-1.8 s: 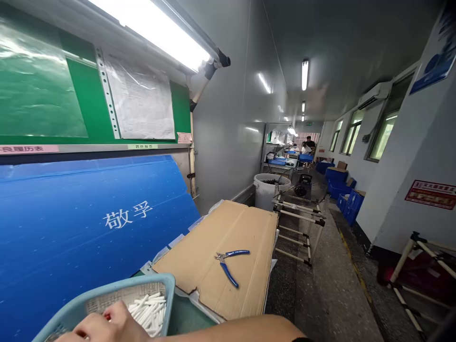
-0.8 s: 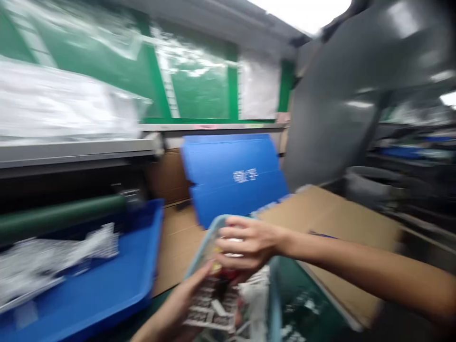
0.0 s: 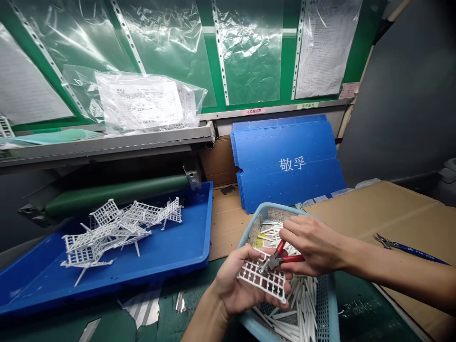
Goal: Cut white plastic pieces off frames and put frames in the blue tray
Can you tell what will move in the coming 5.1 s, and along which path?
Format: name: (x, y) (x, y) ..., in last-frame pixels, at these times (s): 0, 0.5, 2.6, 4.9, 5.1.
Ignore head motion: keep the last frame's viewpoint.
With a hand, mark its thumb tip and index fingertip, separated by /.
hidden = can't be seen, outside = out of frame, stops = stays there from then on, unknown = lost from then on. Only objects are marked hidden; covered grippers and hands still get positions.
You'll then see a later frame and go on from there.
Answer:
red-handled cutters: (276, 258) (275, 256) hidden outside outside
left hand: (264, 253)/(284, 256) (261, 248)/(276, 242) unknown

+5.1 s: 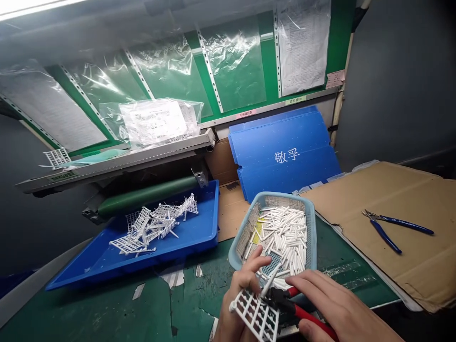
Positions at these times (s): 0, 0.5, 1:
red-handled cutters: (286, 304) (272, 299) (290, 290)
white plastic grid frame: (256, 315) (239, 292) (276, 314)
left hand: (263, 292)/(259, 292) (208, 332)/(241, 262) (255, 261)/(301, 302)
right hand: (299, 320)/(287, 286) (279, 317)/(281, 277) (304, 300)/(285, 252)

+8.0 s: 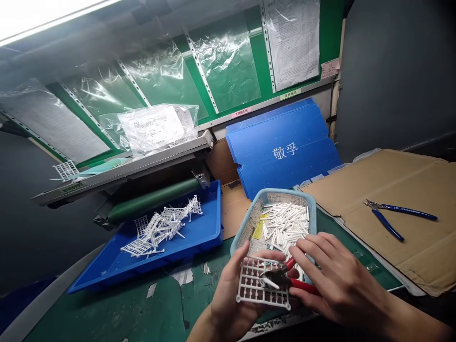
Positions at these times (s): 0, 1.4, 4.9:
red-handled cutters: (284, 277) (285, 319) hidden
white plastic grid frame: (264, 282) outside hidden
left hand: (249, 241)/(283, 255) (275, 281)/(315, 335) (120, 242)/(118, 242)
right hand: (292, 286)/(288, 250) (290, 324)/(278, 280) unknown

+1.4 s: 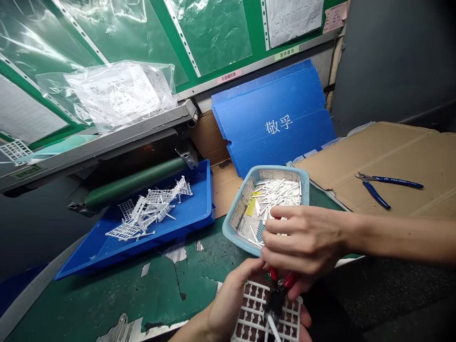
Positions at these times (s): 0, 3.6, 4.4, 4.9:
red-handled cutters: (277, 293) hidden hidden (278, 272)
white plastic grid frame: hidden (97, 227) (176, 251) (260, 276)
left hand: (267, 258)/(307, 304) (98, 230)/(96, 230) unknown

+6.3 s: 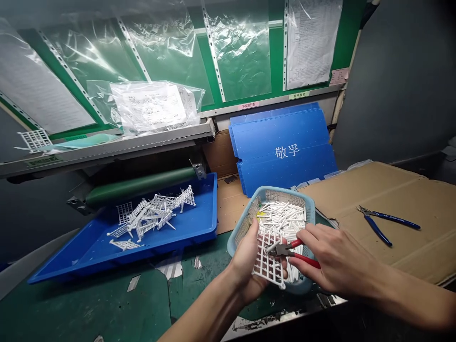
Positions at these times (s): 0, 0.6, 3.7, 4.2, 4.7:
red-handled cutters: (286, 250) (303, 276) hidden hidden (301, 261)
white plastic grid frame: (269, 256) (291, 305) hidden hidden hidden
white plastic grid frame: hidden hidden hidden (150, 199) (251, 250)
left hand: (256, 216)/(287, 239) (294, 240)/(323, 297) (150, 213)/(147, 202) (143, 196)/(139, 201) (245, 249)/(232, 242)
right hand: (292, 257)/(305, 251) (311, 285)/(292, 243) unknown

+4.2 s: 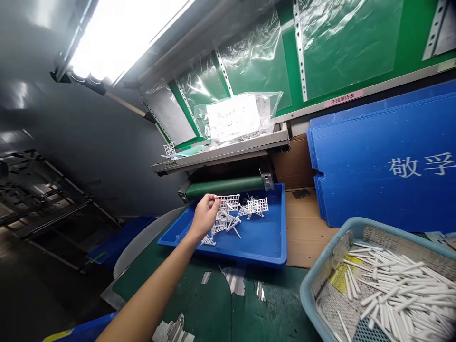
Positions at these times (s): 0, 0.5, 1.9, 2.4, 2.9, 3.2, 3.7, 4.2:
white plastic grid frame: (227, 202) outside hidden hidden outside outside hidden outside
left hand: (222, 199)/(219, 202) outside/(325, 305) unknown

